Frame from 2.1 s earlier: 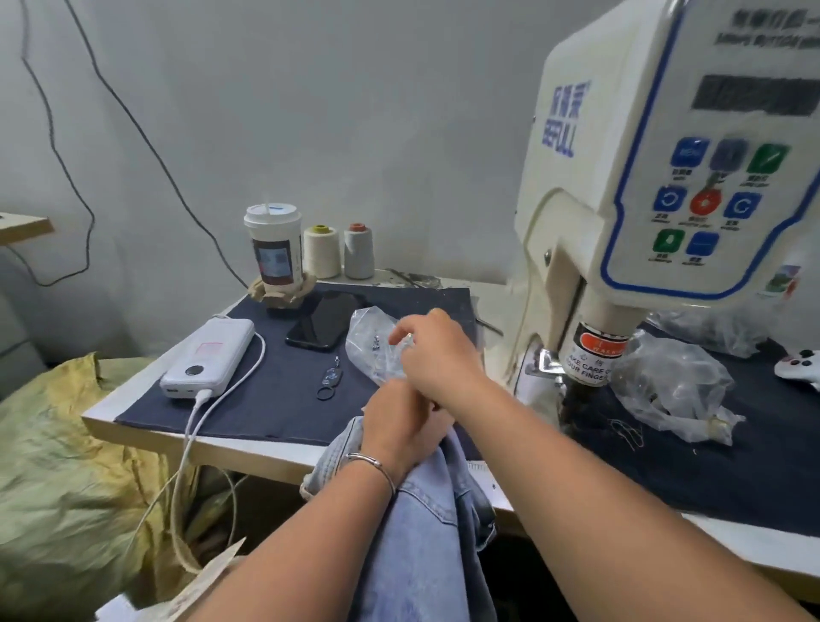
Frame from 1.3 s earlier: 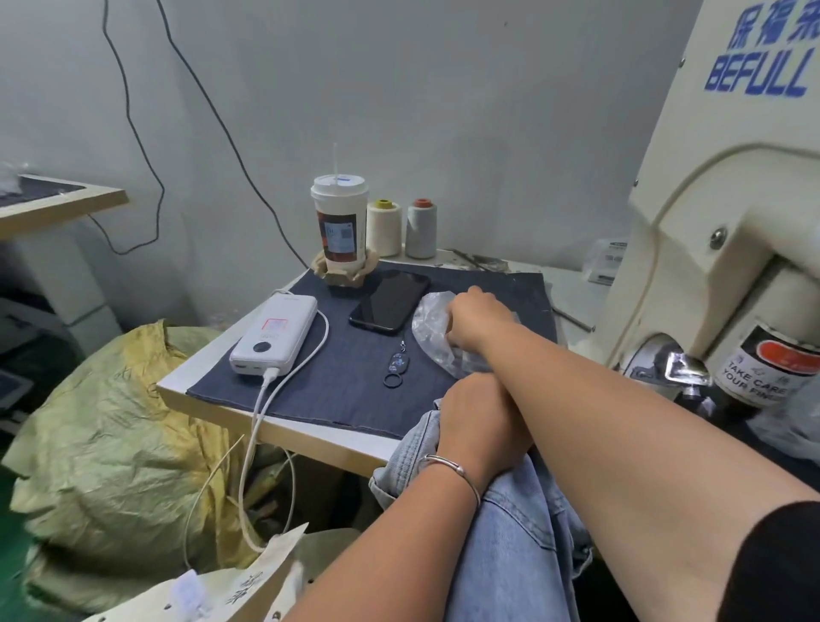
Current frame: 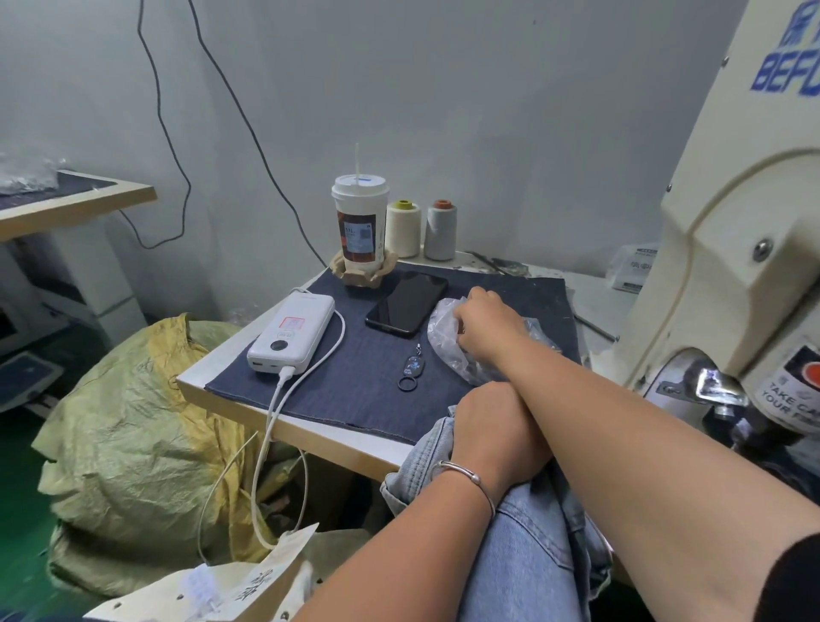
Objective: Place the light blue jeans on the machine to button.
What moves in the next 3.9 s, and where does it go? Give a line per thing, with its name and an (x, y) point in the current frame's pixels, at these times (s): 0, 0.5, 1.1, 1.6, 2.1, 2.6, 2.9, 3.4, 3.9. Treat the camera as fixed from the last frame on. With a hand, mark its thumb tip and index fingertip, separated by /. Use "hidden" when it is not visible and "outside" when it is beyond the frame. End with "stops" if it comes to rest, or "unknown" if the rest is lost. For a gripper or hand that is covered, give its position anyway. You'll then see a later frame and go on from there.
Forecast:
light blue jeans: (525, 545) (525, 539) (525, 540) (515, 544) (495, 569) (508, 559) (511, 563) (507, 550) (522, 553)
small metal rivet: hidden hidden hidden hidden hidden (745, 474) (723, 475) (720, 474) (720, 487)
left hand: (537, 404)/(528, 413) (536, 405)/(527, 412) (538, 406)/(528, 414) (541, 406)/(528, 417) (552, 404)/(527, 438) (544, 399)/(520, 429) (544, 400)/(519, 431) (544, 400)/(516, 429) (565, 414)/(532, 434)
right hand: (468, 326)/(461, 322) (488, 330)/(484, 317) (470, 333)/(469, 320) (479, 310)/(480, 311) (634, 535)/(633, 545) (739, 476)/(750, 481) (715, 470)/(731, 475) (710, 471)/(720, 476) (758, 503)/(799, 517)

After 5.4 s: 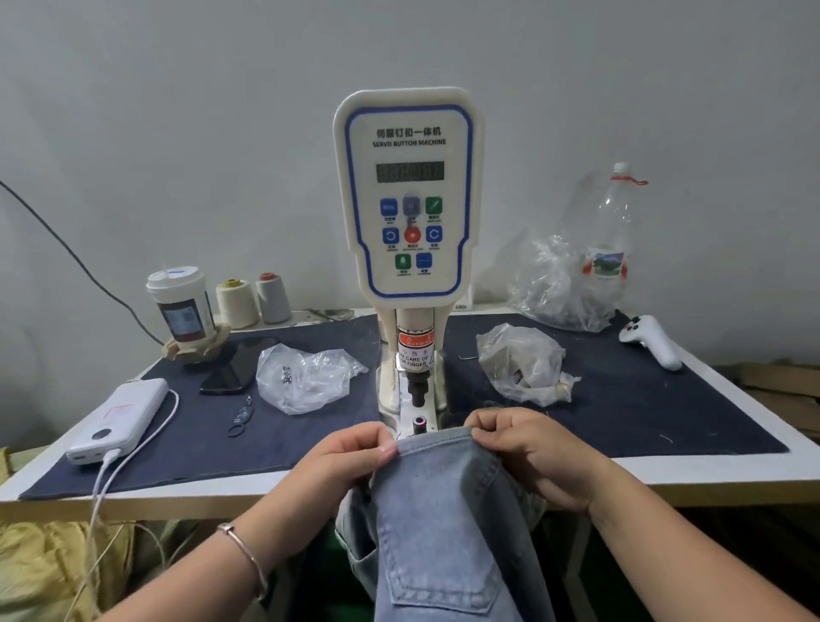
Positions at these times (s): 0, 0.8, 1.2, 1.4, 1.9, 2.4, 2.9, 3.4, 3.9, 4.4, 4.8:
light blue jeans: (442, 526) (428, 519) (425, 521) (426, 518) (430, 520) (429, 519) (427, 513) (433, 518) (425, 599) outside outside
small metal rivet: (419, 421) (419, 421) hidden hidden hidden hidden hidden (418, 419) (439, 496) (316, 492) hidden
left hand: (400, 449)/(381, 467) (401, 424)/(388, 446) (389, 421)/(381, 443) (388, 420)/(377, 440) (392, 424)/(382, 440) (390, 425)/(385, 439) (389, 423)/(381, 438) (394, 424)/(384, 441) (421, 468)/(406, 489) (290, 472)/(261, 491) (396, 586)/(404, 421)
right hand: (464, 434)/(466, 446) (450, 422)/(455, 437) (444, 419)/(451, 436) (446, 417)/(453, 431) (448, 421)/(454, 432) (449, 422)/(456, 430) (451, 421)/(460, 433) (452, 424)/(456, 434) (545, 517)/(500, 467) (508, 519)/(483, 492) (336, 523)/(326, 509)

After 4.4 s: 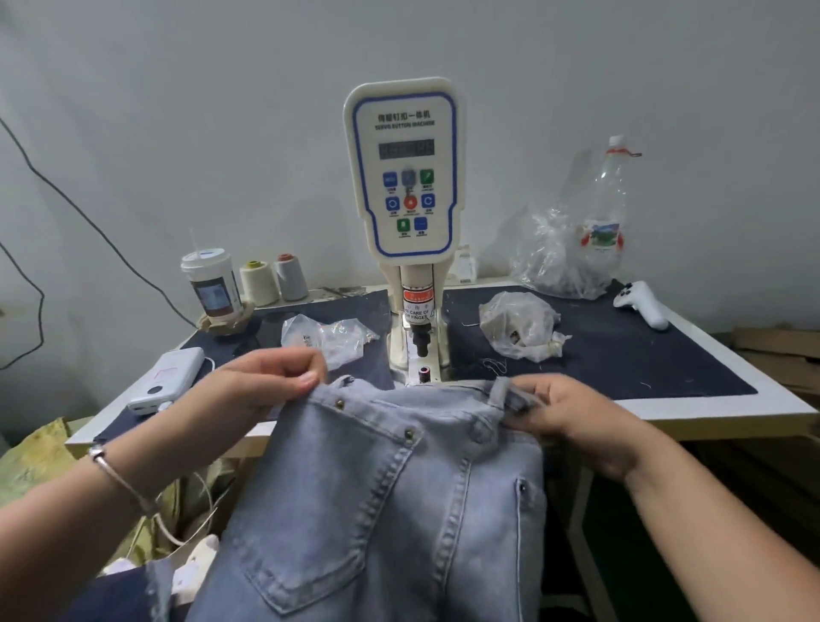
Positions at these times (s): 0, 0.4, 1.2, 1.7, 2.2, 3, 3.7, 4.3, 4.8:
light blue jeans: (384, 507) (413, 521) (360, 491) (316, 443) (338, 442) (336, 424) (338, 436) (339, 439) (341, 420)
left hand: (320, 384)/(298, 400) (400, 449)/(407, 351) (284, 446)/(341, 405) (282, 358)/(285, 353) (348, 373)/(337, 386) (348, 375)/(340, 386) (349, 374)/(330, 387) (348, 376)/(327, 391) (346, 378)/(337, 388)
right hand: (493, 430)/(473, 411) (355, 419)/(347, 410) (408, 410)/(399, 392) (504, 354)/(501, 352) (519, 341)/(509, 349) (515, 340)/(513, 346) (469, 339)/(466, 341) (420, 360)/(419, 363) (418, 354)/(418, 358)

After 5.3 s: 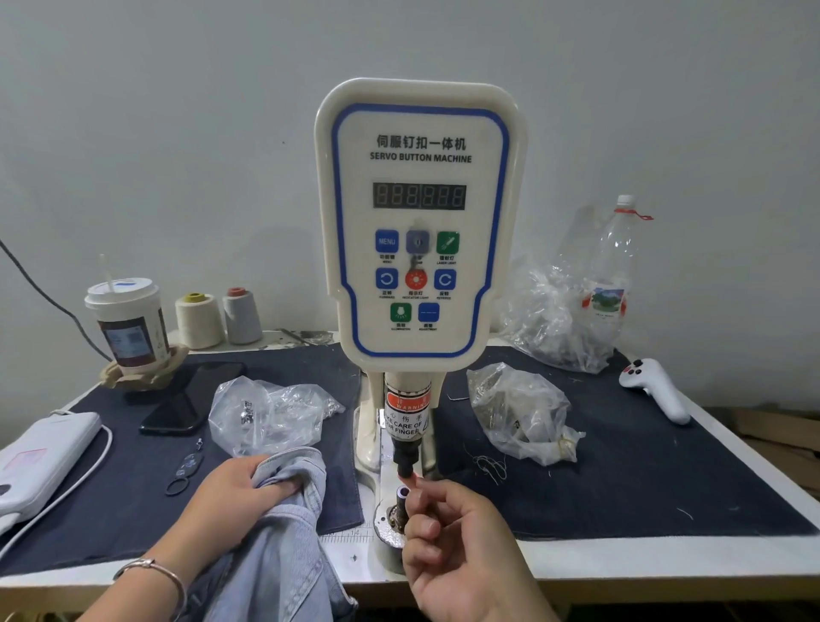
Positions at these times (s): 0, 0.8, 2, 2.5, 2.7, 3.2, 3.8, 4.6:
light blue jeans: (282, 549) (271, 573) (276, 575) (275, 576) (274, 570) (269, 555) (271, 547) (274, 550)
left hand: (297, 481)/(292, 490) (286, 484)/(281, 495) (284, 484)/(278, 486) (283, 485)/(278, 487) (282, 486)/(279, 488) (280, 486)/(279, 492) (278, 479)/(260, 491) (281, 486)/(265, 492)
right hand: (399, 492)/(394, 492) (295, 441)/(295, 457) (268, 411)/(266, 395) (260, 408)/(258, 396) (257, 424)/(261, 391) (263, 412)/(257, 389) (263, 405)/(259, 391) (266, 402)/(258, 393)

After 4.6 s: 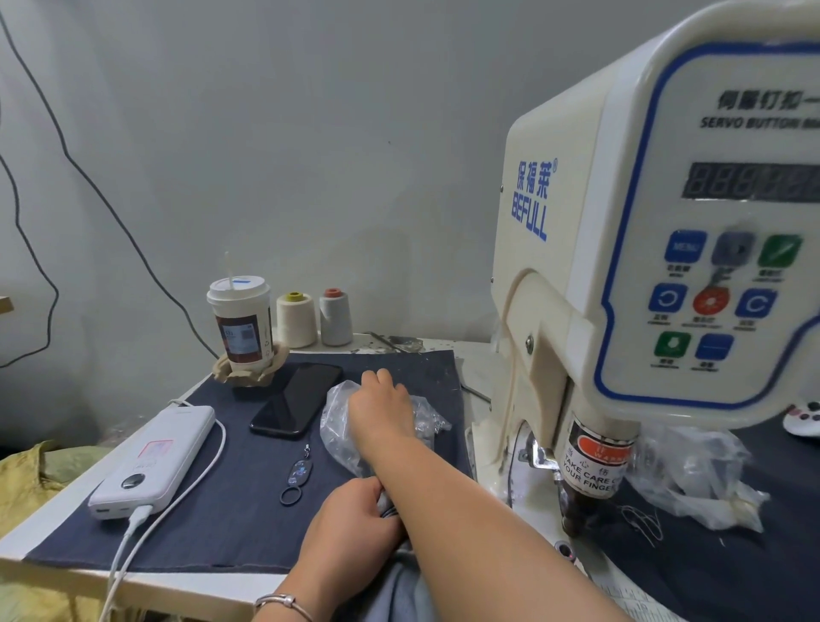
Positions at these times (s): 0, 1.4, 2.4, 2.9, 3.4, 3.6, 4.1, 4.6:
light blue jeans: (400, 590) outside (404, 594) (405, 597) (407, 593) (408, 592) (406, 585) (405, 582)
small metal rivet: hidden hidden (645, 521) (635, 522) (585, 535) (575, 539) (564, 542) (567, 554)
left hand: (404, 515)/(386, 518) (416, 516)/(398, 529) (415, 516)/(424, 520) (422, 518)/(418, 523) (412, 513)/(412, 523) (412, 513)/(417, 518) stops
right hand: (372, 412)/(362, 401) outside (652, 520)/(658, 524) (631, 527)/(640, 532) (580, 540)/(586, 543) (566, 544)/(575, 550) (551, 547)/(565, 561) (556, 552)/(572, 567)

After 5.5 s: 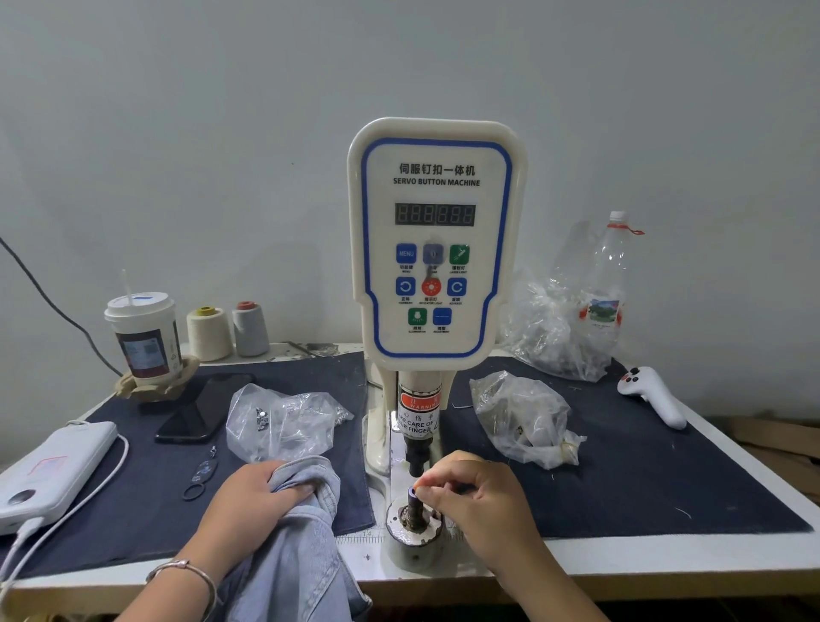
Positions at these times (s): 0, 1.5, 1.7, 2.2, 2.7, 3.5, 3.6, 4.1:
light blue jeans: (301, 554) outside outside outside outside outside outside outside
left hand: (307, 490)/(305, 497) (355, 563)/(367, 549) (380, 561)/(397, 546) (414, 571)/(424, 567) (422, 603)/outside (387, 488)/(385, 520) (390, 486)/(390, 519) (335, 475)/(347, 500)
right hand: (412, 492)/(413, 492) outside/(363, 612) outside (418, 591)/(437, 604) outside (455, 490)/(468, 506) (455, 488)/(469, 503) (457, 486)/(461, 512)

